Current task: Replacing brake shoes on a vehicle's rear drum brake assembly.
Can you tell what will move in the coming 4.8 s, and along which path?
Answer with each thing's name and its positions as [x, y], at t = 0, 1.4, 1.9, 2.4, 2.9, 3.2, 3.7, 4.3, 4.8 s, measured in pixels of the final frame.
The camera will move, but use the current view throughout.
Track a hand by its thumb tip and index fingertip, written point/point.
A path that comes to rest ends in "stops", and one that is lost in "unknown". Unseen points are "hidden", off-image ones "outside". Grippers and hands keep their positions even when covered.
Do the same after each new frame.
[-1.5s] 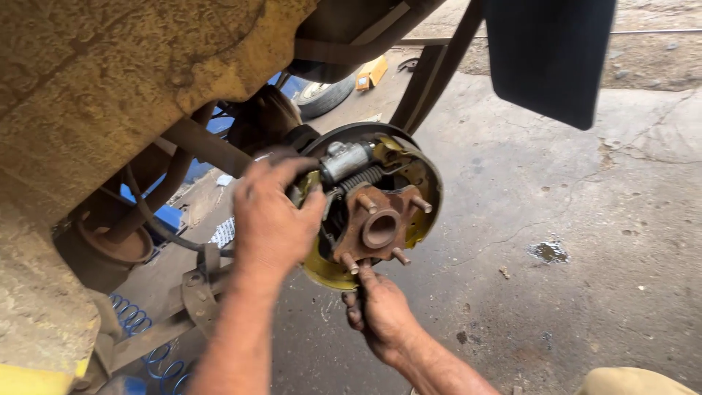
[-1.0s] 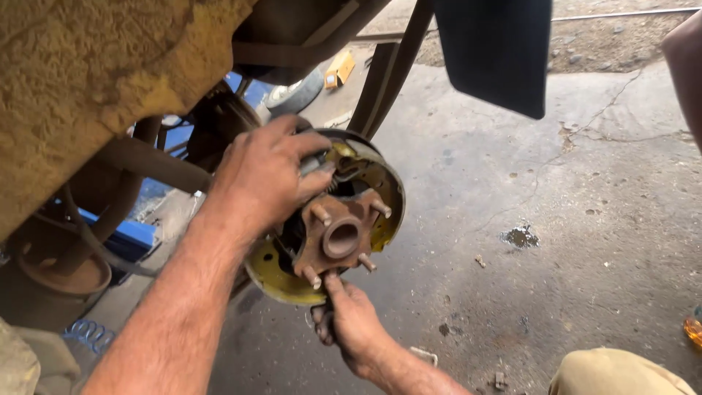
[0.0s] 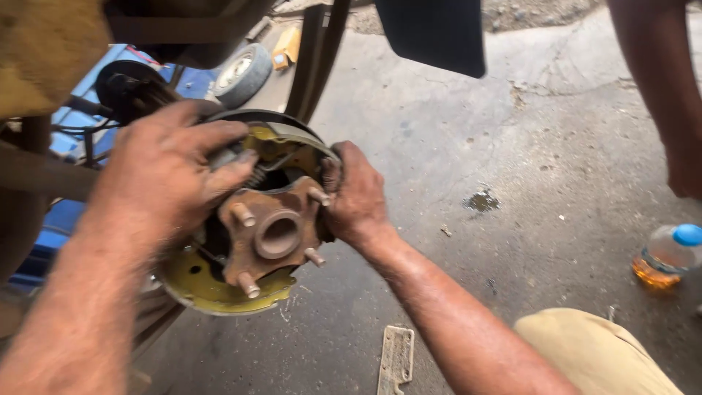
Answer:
yellow curved brake shoe: [316, 162] [323, 188] [317, 178] [312, 177] [304, 169] [304, 168] [314, 193] [333, 179] [339, 175]
yellow brake shoe with lever: [186, 274] [186, 275] [188, 277] [190, 277] [192, 278] [188, 279] [192, 277] [199, 272] [207, 262]
left hand: [257, 167]/[239, 134] [256, 174]/[244, 144] [258, 172]/[240, 141] [251, 163]/[242, 138] [254, 161]/[237, 140] [250, 163]/[231, 145] [255, 159]/[237, 134] [256, 152]/[232, 126] [259, 143]/[231, 117]
right hand: [320, 159]/[331, 155] [341, 185]/[324, 190] [328, 180]/[324, 198] [328, 175]/[322, 189] [317, 169]/[309, 157] [318, 168]/[304, 163] [349, 189]/[346, 188] [332, 234]/[328, 252] [328, 236]/[324, 244]

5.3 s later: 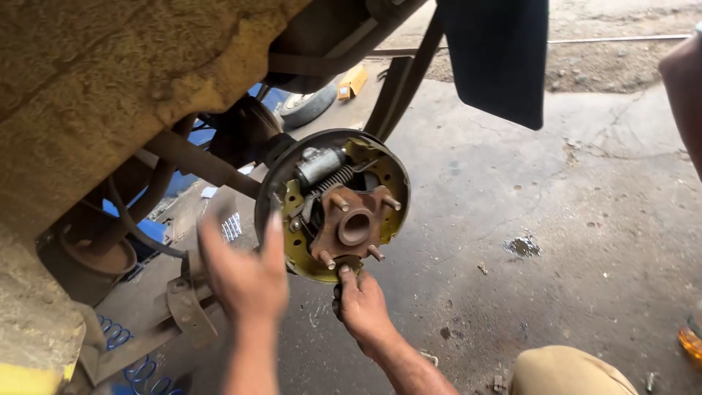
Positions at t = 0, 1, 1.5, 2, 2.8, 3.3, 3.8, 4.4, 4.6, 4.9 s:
yellow curved brake shoe: [394, 187] [413, 188] stops
yellow brake shoe with lever: [294, 239] [298, 240] [315, 248] [309, 235] [300, 215] [296, 220] [297, 225] stops
black crumpled rag: hidden outside outside [534, 358] [574, 394] stops
small brake spring: hidden hidden hidden outside [438, 348] [407, 286] [379, 240] [380, 246] stops
left hand: [287, 219]/[243, 202] [337, 268]/[324, 262] [341, 263]/[319, 270] unknown
right hand: [344, 268]/[342, 287] [530, 389]/[515, 371] [552, 387]/[555, 374] [537, 343]/[531, 346] outside/[497, 394] [414, 272]/[407, 266] [388, 237]/[381, 231] [390, 236]/[383, 229] [390, 238]/[382, 233] [392, 235]/[387, 224]

